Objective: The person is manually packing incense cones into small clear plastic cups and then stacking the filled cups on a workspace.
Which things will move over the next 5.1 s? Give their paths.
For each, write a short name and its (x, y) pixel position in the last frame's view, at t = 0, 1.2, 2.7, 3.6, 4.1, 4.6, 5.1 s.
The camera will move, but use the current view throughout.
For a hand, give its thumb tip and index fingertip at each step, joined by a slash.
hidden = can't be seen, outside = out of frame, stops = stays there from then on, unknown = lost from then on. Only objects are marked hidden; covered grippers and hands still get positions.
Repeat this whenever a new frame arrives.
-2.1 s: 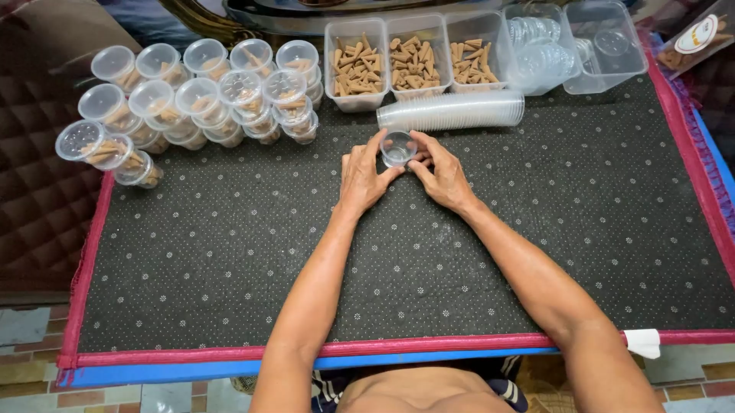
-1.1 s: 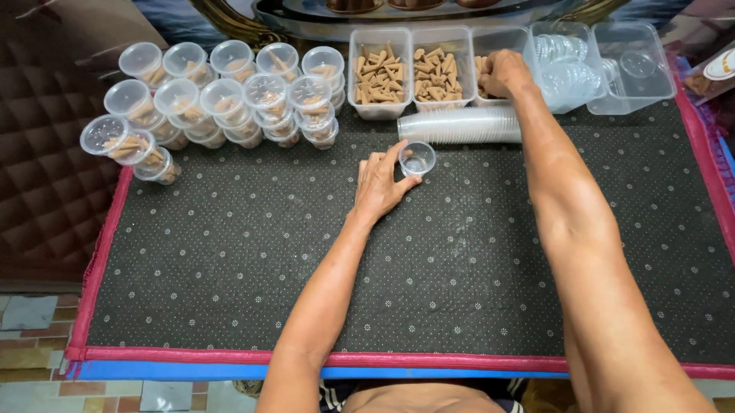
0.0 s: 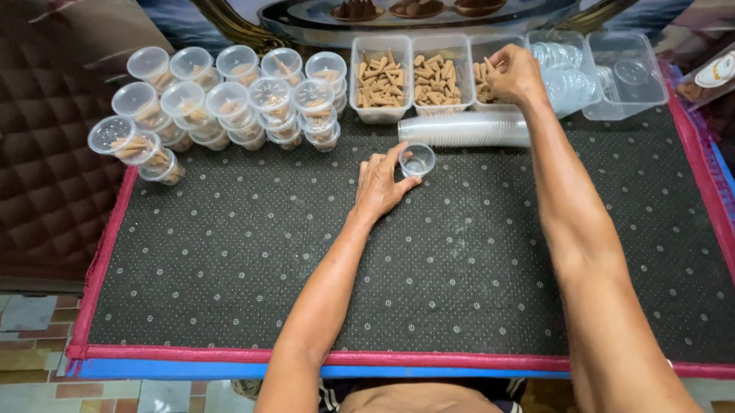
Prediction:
small clear plastic cup: (417, 161) (408, 161) (392, 153) (394, 157) stops
brown incense cone: (488, 63) (406, 165) (389, 157) (391, 163) hidden hidden hidden
left hand: (418, 184)/(407, 141) (416, 183)/(400, 141) (400, 173)/(381, 135) (401, 176)/(387, 146) (401, 184)/(384, 139) stops
right hand: (494, 79)/(489, 65) (424, 172)/(426, 149) (419, 94)/(418, 91) (414, 153)/(413, 149) (407, 171)/(406, 155) (416, 161)/(412, 150) (427, 99)/(433, 94)

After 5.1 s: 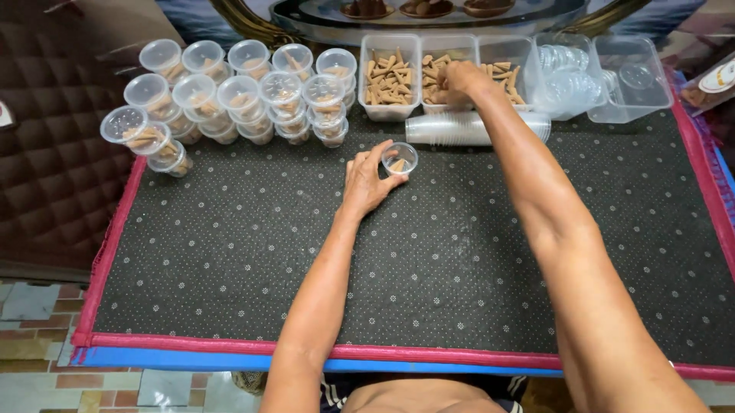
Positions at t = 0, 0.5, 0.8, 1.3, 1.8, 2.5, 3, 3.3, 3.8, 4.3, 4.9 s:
small clear plastic cup: (399, 159) (398, 159) (399, 158) (400, 159) (395, 159) (391, 158) (382, 151) (382, 151) (396, 160) (425, 167) (435, 166)
brown incense cone: hidden hidden hidden hidden hidden hidden hidden hidden (406, 103) (426, 166) hidden
left hand: (406, 181)/(392, 140) (406, 180)/(391, 139) (406, 179)/(391, 139) (406, 179)/(391, 142) (397, 180)/(385, 138) (401, 177)/(382, 141) (393, 167)/(368, 135) (393, 167)/(369, 135) (404, 178)/(390, 152) (430, 190)/(418, 154) (423, 185)/(422, 150)
right hand: (432, 101)/(438, 96) (453, 97)/(443, 96) (459, 69)/(442, 75) (411, 152)/(410, 145) (415, 169)/(413, 147) (414, 164)/(412, 150) (398, 99)/(385, 86) (396, 95)/(388, 95) (406, 103)/(414, 108) (439, 159)/(435, 152) (444, 186)/(453, 154)

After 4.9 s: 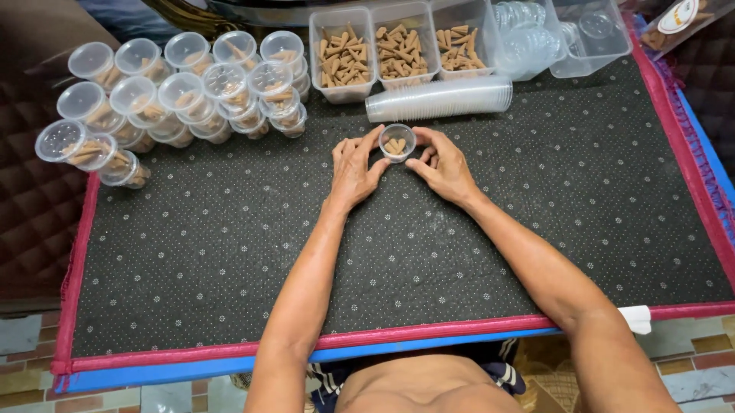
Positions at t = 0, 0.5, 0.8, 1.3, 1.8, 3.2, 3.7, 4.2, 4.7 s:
round clear plastic lid: hidden hidden hidden hidden hidden (427, 143) (410, 155) (400, 151) (404, 158)
left hand: (388, 164)/(382, 128) (395, 165)/(384, 127) (398, 168)/(385, 129) (396, 167)/(384, 130) (397, 162)/(384, 126) (398, 153)/(402, 128) (401, 158)/(401, 153) (396, 148)/(396, 146) (400, 152)/(400, 151)
right hand: (409, 163)/(413, 128) (408, 160)/(412, 127) (409, 158)/(411, 129) (447, 119)/(443, 107) (520, 46)/(531, 52) (425, 135)/(422, 134) (410, 149)/(405, 146) (415, 152)/(410, 144) (405, 151)/(400, 149)

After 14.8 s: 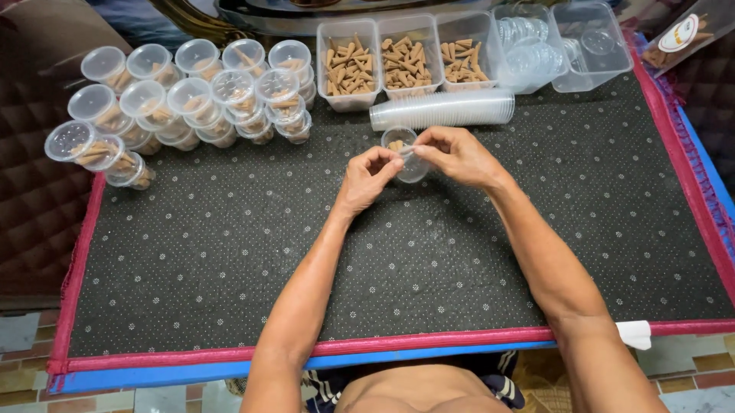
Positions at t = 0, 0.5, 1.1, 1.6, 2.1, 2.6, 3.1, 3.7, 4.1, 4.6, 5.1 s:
small clear plastic cup: (399, 143) (399, 143) (399, 143) (399, 143) (401, 145) (397, 145) (365, 136) (384, 139) (398, 139) (398, 142) (404, 147)
round clear plastic lid: (411, 164) (406, 156) (405, 152) (408, 155) (433, 125) (445, 125) (449, 126) (398, 151) (404, 140) (398, 140) (404, 146)
left hand: (406, 162)/(403, 158) (398, 156)/(396, 154) (398, 155)/(396, 154) (402, 159)/(399, 158) (411, 167)/(382, 131) (406, 164)/(384, 130) (382, 148)/(350, 122) (399, 154)/(369, 121) (411, 166)/(386, 121) (390, 146)/(385, 130) (393, 149)/(388, 147)
right hand: (412, 154)/(409, 151) (421, 160)/(420, 155) (421, 151)/(418, 146) (421, 153)/(419, 148) (457, 115)/(452, 112) (462, 120)/(459, 110) (465, 121)/(461, 110) (415, 158)/(414, 145) (417, 140)/(424, 132) (411, 138)/(412, 125) (414, 136)/(412, 123)

